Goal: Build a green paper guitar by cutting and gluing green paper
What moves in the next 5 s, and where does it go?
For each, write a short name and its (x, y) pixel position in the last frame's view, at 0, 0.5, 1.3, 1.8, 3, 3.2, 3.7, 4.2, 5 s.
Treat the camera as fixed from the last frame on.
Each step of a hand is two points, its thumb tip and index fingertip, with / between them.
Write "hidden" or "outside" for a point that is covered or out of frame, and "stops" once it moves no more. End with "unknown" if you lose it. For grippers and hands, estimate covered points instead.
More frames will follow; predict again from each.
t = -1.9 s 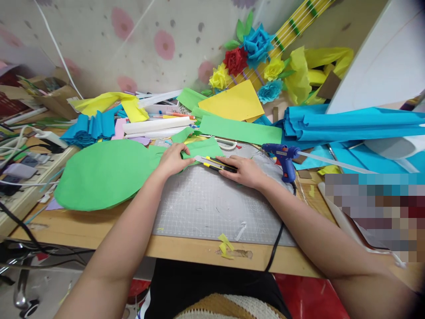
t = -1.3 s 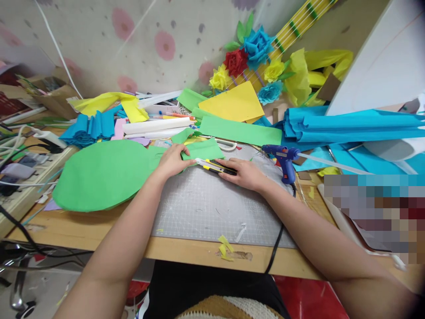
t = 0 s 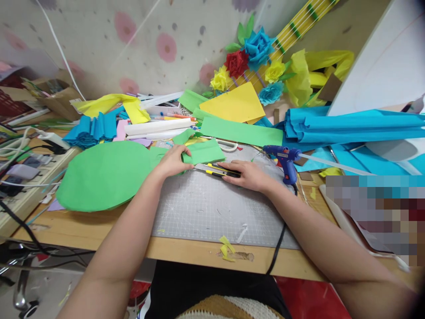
green paper guitar: (124, 174) (124, 172) (124, 171) (123, 172) (118, 170) (118, 171) (116, 171) (117, 172) (115, 168)
yellow and black utility knife: (219, 171) (235, 149) (242, 147) (244, 145) (251, 157) stops
left hand: (192, 166)/(190, 157) (192, 154)/(181, 140) (193, 159)/(193, 150) (200, 174)/(200, 153) (158, 177)/(158, 171) (161, 179)/(158, 171) (157, 177)/(157, 174) (171, 172)/(164, 170) (173, 166)/(166, 167)
right hand: (224, 177)/(217, 164) (237, 158)/(237, 143) (242, 156)/(247, 143) (247, 155)/(251, 142) (190, 167)/(190, 167) (189, 167)/(193, 168) (190, 166)/(191, 166) (186, 159)/(188, 159) (185, 163)/(189, 163)

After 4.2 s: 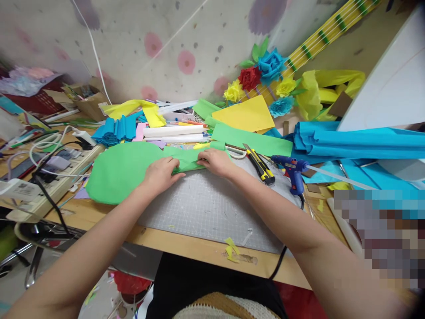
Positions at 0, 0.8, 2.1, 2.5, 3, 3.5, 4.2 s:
green paper guitar: (137, 168) (135, 165) stops
left hand: (183, 173)/(177, 170) (185, 168)/(179, 168) (168, 176)/(168, 170) (192, 169)/(187, 168) stops

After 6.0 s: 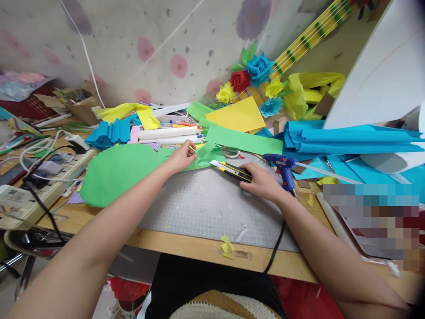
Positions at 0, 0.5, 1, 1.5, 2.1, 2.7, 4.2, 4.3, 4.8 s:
yellow and black utility knife: (233, 171) (222, 165) (217, 166) (220, 167) (218, 168) (226, 168) (230, 172) (231, 170) (228, 166)
left hand: (196, 157)/(195, 150) (201, 162)/(201, 153) (191, 167)/(186, 165) (191, 165)/(187, 163) (192, 165)/(187, 164) (191, 164)/(187, 164) (191, 166)/(187, 163) (192, 173)/(189, 168) (189, 176)/(189, 164)
right hand: (242, 180)/(238, 169) (229, 172)/(222, 161) (226, 172)/(217, 160) (230, 174)/(219, 161) (228, 174)/(218, 161) (237, 175)/(227, 163) (234, 173)/(234, 166) (234, 171)/(234, 165) (230, 167)/(236, 164)

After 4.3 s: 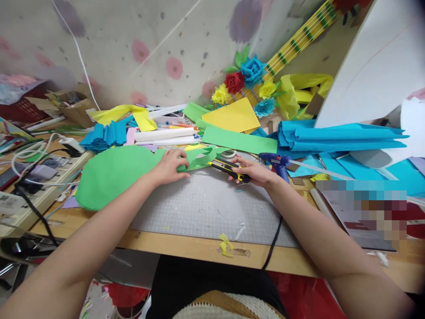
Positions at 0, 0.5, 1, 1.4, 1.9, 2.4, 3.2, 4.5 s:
green paper guitar: (128, 169) (131, 170) (135, 167) stops
yellow and black utility knife: (228, 169) (224, 166) (223, 162) (224, 163) (221, 165) (220, 166) (220, 167) (217, 170)
left hand: (189, 174)/(187, 169) (187, 177)/(187, 165) (188, 166)/(190, 159) (198, 165)/(193, 162) (197, 162)/(191, 165) (196, 162)/(191, 164) (196, 163)/(189, 163) (193, 162)/(187, 163)

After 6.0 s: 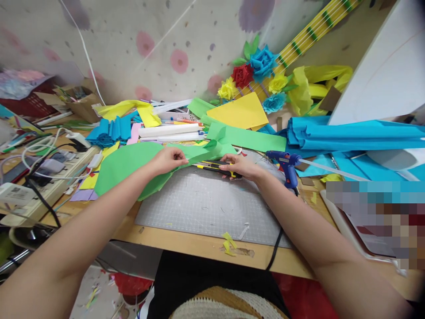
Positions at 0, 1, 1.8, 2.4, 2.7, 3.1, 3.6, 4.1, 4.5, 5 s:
yellow and black utility knife: (213, 167) (212, 169) (208, 169) (210, 173) (214, 172) (209, 170) (201, 175) (210, 182) (240, 152) (248, 149)
green paper strip offcut: hidden hidden hidden hidden hidden (212, 141) (199, 143) (192, 142) (200, 139) (211, 132)
left hand: (189, 162)/(183, 164) (188, 162)/(183, 163) (188, 162)/(183, 163) (189, 162)/(183, 163) (190, 161)/(183, 163) (189, 162)/(182, 164) (184, 160)/(177, 162) (183, 157)/(178, 159) (185, 123)/(183, 127) (201, 135)/(202, 130)
right hand: (217, 168)/(222, 165) (216, 170)/(220, 166) (211, 169)/(215, 165) (215, 174)/(218, 169) (219, 172)/(223, 169) (212, 171)/(217, 168) (205, 176)/(211, 172) (217, 183)/(220, 176) (244, 158)/(250, 156) (257, 167)/(249, 153)

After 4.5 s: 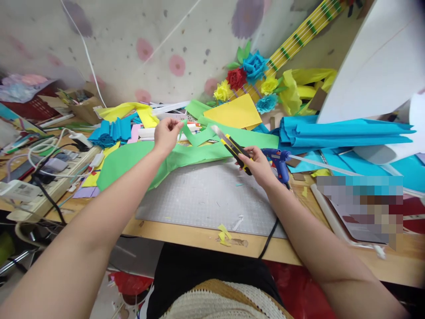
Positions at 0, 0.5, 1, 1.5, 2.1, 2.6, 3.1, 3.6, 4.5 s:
green paper guitar: (136, 157) (136, 157) (144, 164) stops
yellow and black utility knife: (234, 150) (242, 147) (241, 154) (244, 159) stops
blue hot glue gun: (279, 160) (279, 160) (279, 160) (279, 160) (279, 155) (236, 155) (226, 161) (222, 161) (233, 159)
green paper strip offcut: (197, 137) (207, 132) (197, 138) stops
left hand: (182, 123)/(180, 127) (198, 134)/(199, 130) (208, 164)/(202, 149) (207, 159)/(203, 148) (202, 161)/(201, 151) (196, 160)/(197, 156) stops
right hand: (237, 155)/(243, 153) (251, 164)/(244, 150) (235, 166)/(238, 155) (258, 176)/(264, 183) (269, 159)/(275, 162) (228, 161)/(232, 167) (218, 166)/(221, 166) (214, 166)/(216, 166) (225, 164)/(226, 163)

